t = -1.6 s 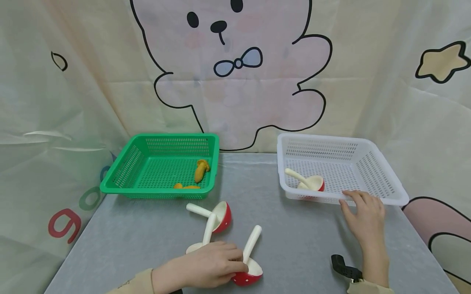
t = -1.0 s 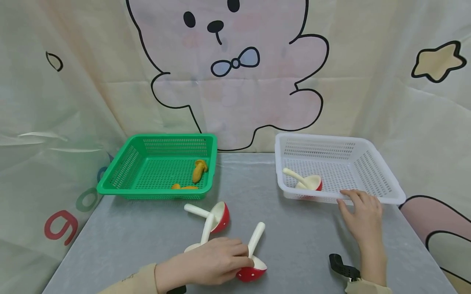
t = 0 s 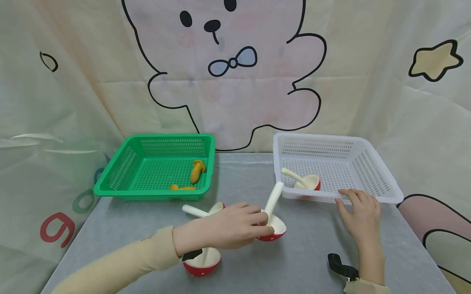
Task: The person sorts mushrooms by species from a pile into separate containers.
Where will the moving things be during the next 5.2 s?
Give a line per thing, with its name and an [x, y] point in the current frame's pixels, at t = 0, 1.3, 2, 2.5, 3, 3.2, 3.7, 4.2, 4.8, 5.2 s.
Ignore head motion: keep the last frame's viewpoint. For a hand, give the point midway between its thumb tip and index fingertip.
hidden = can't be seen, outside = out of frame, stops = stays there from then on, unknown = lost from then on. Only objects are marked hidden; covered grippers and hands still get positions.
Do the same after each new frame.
red-capped toy mushroom with white stem: [272, 220] [304, 171] [311, 158] [306, 159] [305, 163] [305, 165] [295, 167] stops
left hand: [267, 234] [304, 182] [314, 160] [309, 157] [307, 160] [308, 160] [314, 157] [325, 167] [324, 192] [306, 214]

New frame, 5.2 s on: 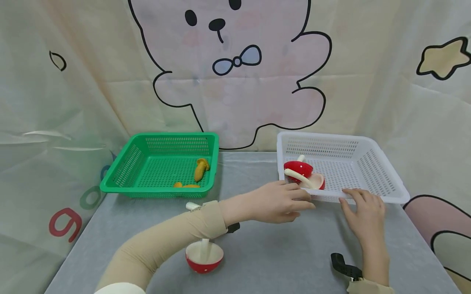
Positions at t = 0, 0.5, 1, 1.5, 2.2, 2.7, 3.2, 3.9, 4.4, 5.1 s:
red-capped toy mushroom with white stem: [205, 252] [205, 252] [205, 252] [205, 252] [205, 252] [203, 248] [204, 246] [208, 245] [215, 225] [237, 195]
left hand: [310, 213] [285, 224] [257, 230] [235, 239] [217, 261] [209, 266] [209, 264] [212, 263] [219, 244] [242, 215]

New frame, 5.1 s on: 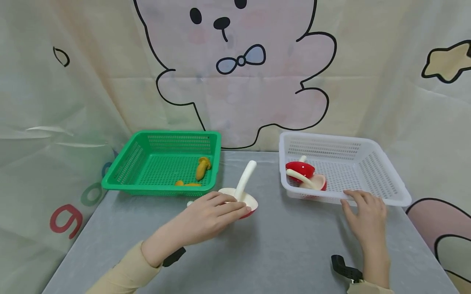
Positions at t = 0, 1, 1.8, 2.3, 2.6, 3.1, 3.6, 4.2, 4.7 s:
red-capped toy mushroom with white stem: [240, 196] [281, 154] [324, 154] [338, 158] [346, 160] [347, 169] [338, 181] stops
left hand: [244, 216] [284, 170] [332, 164] [350, 163] [360, 167] [362, 171] [357, 174] [348, 177] [328, 193]

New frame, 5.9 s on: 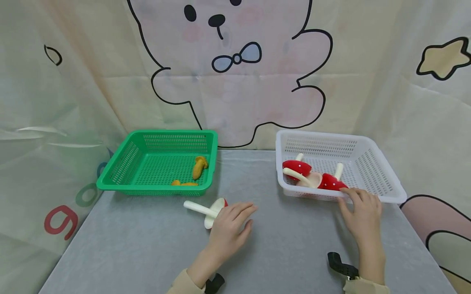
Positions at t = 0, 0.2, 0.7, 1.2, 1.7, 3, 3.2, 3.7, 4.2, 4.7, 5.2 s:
red-capped toy mushroom with white stem: [212, 212] [212, 212] [213, 212] [213, 211] [215, 210] [235, 203] [241, 198] [256, 186] [271, 169] [297, 156] [320, 150]
left hand: [257, 215] [248, 216] [232, 216] [230, 218] [229, 218] [248, 213] [254, 209] [271, 199] [286, 181] [314, 172] [336, 163]

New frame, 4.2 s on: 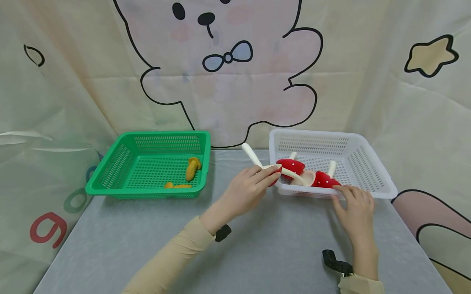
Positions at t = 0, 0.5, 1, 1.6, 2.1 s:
red-capped toy mushroom with white stem: [264, 169] [290, 155] [312, 149] [316, 150] hidden
left hand: [279, 181] [307, 171] [329, 162] [331, 156] unknown

